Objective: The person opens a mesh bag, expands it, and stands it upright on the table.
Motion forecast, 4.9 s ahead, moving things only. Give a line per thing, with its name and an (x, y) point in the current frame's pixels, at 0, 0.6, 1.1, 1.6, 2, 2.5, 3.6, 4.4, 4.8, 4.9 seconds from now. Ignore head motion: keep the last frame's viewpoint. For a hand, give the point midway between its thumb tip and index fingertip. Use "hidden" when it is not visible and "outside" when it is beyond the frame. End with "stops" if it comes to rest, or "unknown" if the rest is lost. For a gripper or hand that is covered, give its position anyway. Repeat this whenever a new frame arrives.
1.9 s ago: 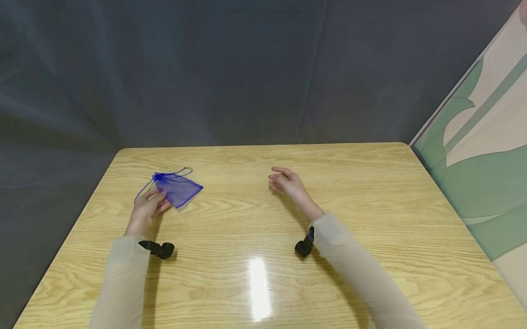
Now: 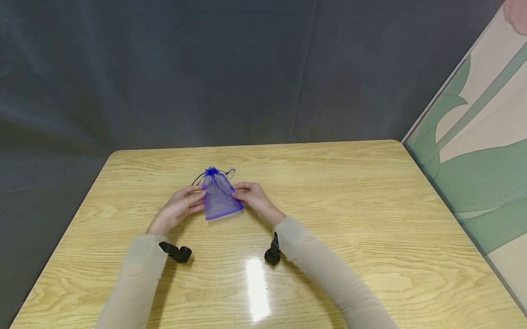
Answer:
blue mesh drawstring bag: (220, 196) (231, 199) (242, 205) (245, 206) (246, 206) (245, 206) (250, 206) stops
left hand: (210, 191) (223, 186) (235, 187) (242, 186) stops
right hand: (237, 192) (246, 187) (254, 188) (255, 185) (258, 184) (259, 184) (263, 183) (267, 180) stops

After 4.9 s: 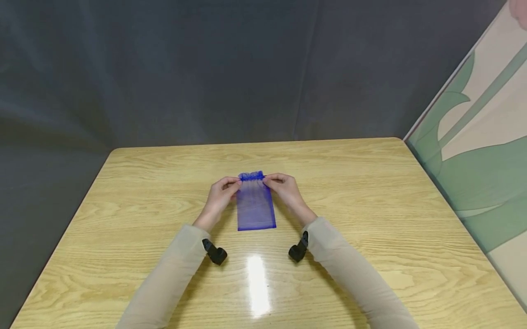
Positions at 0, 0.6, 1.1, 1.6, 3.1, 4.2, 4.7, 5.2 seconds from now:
blue mesh drawstring bag: (255, 203) (256, 201) (256, 201) (255, 202) (259, 192) (263, 187) (261, 184) (262, 183)
left hand: (247, 181) (243, 182) (244, 181) (243, 181) (252, 193) (256, 193) stops
right hand: (270, 180) (273, 178) (274, 178) (275, 178) (276, 182) (281, 182) stops

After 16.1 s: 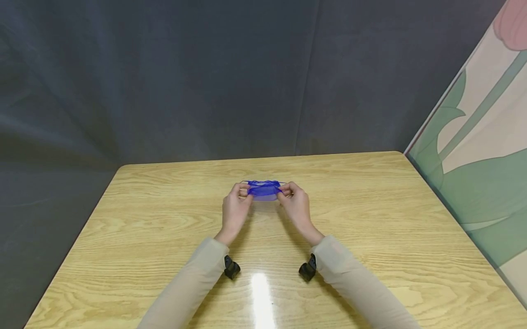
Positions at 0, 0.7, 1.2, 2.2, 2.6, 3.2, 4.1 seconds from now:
blue mesh drawstring bag: (264, 190) (263, 188) (265, 189) (263, 181) (264, 179) (263, 180) (266, 185)

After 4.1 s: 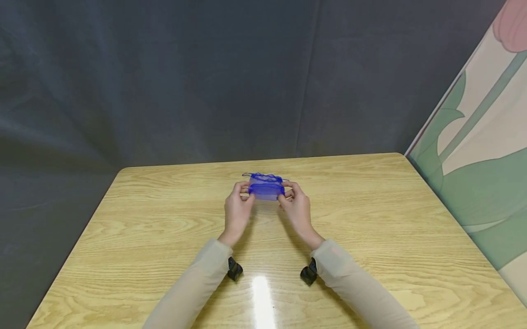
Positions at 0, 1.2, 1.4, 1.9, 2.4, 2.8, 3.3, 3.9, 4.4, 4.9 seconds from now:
blue mesh drawstring bag: (266, 187) (265, 184) (265, 184) (264, 179) (266, 178) (266, 178) (265, 178) (260, 174) stops
right hand: (286, 190) (286, 188) (287, 188) (285, 185) (287, 185) (288, 185) (287, 185) (284, 186) (276, 195) (276, 193)

